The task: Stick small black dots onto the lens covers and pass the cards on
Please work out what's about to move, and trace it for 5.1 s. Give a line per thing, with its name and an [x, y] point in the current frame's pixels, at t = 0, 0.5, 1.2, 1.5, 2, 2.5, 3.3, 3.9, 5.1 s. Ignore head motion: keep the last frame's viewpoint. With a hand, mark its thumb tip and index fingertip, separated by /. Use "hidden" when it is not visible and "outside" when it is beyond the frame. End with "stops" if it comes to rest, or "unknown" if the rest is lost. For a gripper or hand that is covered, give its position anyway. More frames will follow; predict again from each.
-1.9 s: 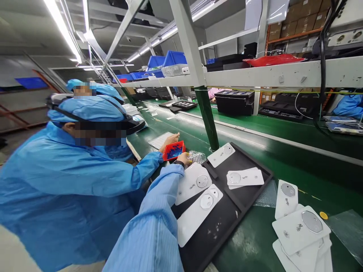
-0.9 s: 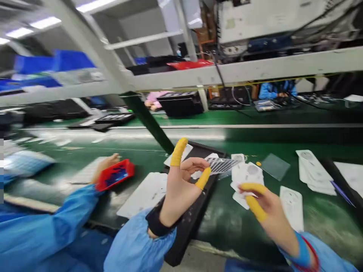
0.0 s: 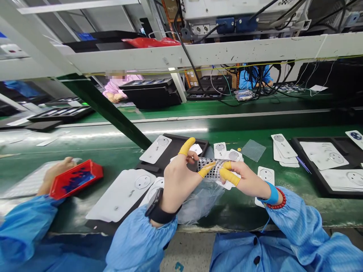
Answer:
clear sheet of black dot stickers: [213, 169] [183, 149] [196, 170] [216, 186] [231, 222] [237, 210] [230, 209] [226, 203] [243, 157]
clear plastic bag: [203, 196] [213, 166] [213, 192] [242, 223] [260, 236] [265, 231] [245, 237] [244, 233] outside
left hand: [208, 163]/[197, 143] [180, 147]/[174, 147] [186, 168]/[183, 165] [203, 177]/[197, 167] [244, 211]/[232, 186] [252, 217]/[228, 183] [237, 215]/[227, 197] [233, 215]/[227, 205] [255, 166]/[250, 157]
right hand: [218, 171]/[223, 185] [231, 176]/[227, 179] [230, 191]/[233, 187] [252, 200]/[255, 196] [267, 209]/[265, 204] [258, 197]/[265, 200] [244, 209]/[260, 212] [244, 202]/[259, 208] outside

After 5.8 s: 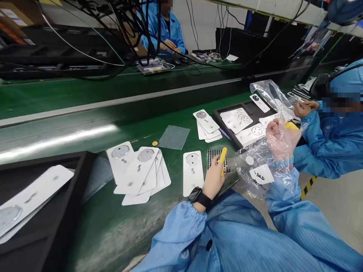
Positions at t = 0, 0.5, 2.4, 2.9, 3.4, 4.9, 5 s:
clear sheet of black dot stickers: [218, 160] [211, 161] [210, 162] [222, 156] [212, 162] [210, 156] [215, 157]
clear plastic bag: [269, 144] [239, 144] hidden hidden hidden hidden hidden
left hand: [228, 169]/[227, 161] [210, 167]/[211, 156] unknown
right hand: [287, 118]/[288, 124] [254, 119]/[260, 127] [214, 170]/[212, 157] [223, 163]/[219, 152] [237, 162]/[233, 156] [226, 168]/[217, 172] [232, 171]/[220, 172]

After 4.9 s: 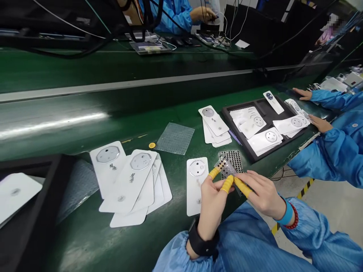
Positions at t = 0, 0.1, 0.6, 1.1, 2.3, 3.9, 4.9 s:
clear sheet of black dot stickers: [230, 172] [234, 174] [231, 168] [232, 165] stops
white phone back cover: [196, 185] [196, 185] [196, 185] [195, 176] [201, 189] [203, 200] [211, 196]
left hand: [239, 174]/[225, 168] [245, 175]/[231, 170] [213, 173]/[212, 169] [202, 182]/[190, 169] [209, 215]/[201, 185] [213, 219]/[198, 193] unknown
right hand: [247, 188]/[234, 189] [254, 192]/[238, 191] [246, 176]/[244, 174] [220, 176]/[218, 176] [219, 190]/[201, 187] [213, 205]/[200, 190] [211, 187]/[211, 169]

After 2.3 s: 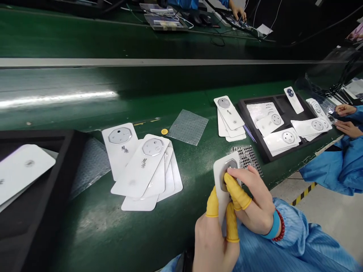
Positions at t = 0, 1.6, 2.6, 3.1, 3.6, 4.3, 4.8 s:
clear sheet of black dot stickers: [246, 160] [246, 160] [246, 160] [246, 160] [240, 161] [215, 176] [220, 167]
white phone back cover: [226, 189] [226, 200] [228, 194] [289, 138] [282, 142] stops
left hand: [225, 213]/[221, 182] [231, 219]/[214, 189] unknown
right hand: [242, 191]/[223, 186] [234, 206]/[221, 188] [226, 183]/[225, 164] [299, 135]/[300, 133] [243, 170]/[238, 165] [218, 184]/[211, 183] [218, 185]/[207, 182]

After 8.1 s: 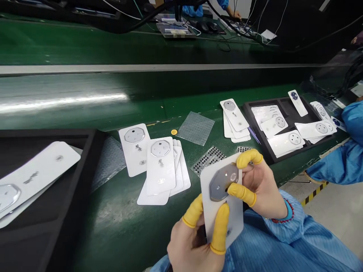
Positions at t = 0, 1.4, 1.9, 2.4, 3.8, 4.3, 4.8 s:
clear sheet of black dot stickers: [208, 161] [209, 165] [220, 164] [219, 166] [218, 160] stops
white phone back cover: [223, 201] [207, 190] [207, 190] hidden [220, 209] [233, 200] [284, 142]
left hand: [221, 211]/[208, 195] [204, 181]/[206, 186] [206, 171]/[204, 178] unknown
right hand: [231, 190]/[240, 169] [213, 187]/[203, 187] unknown

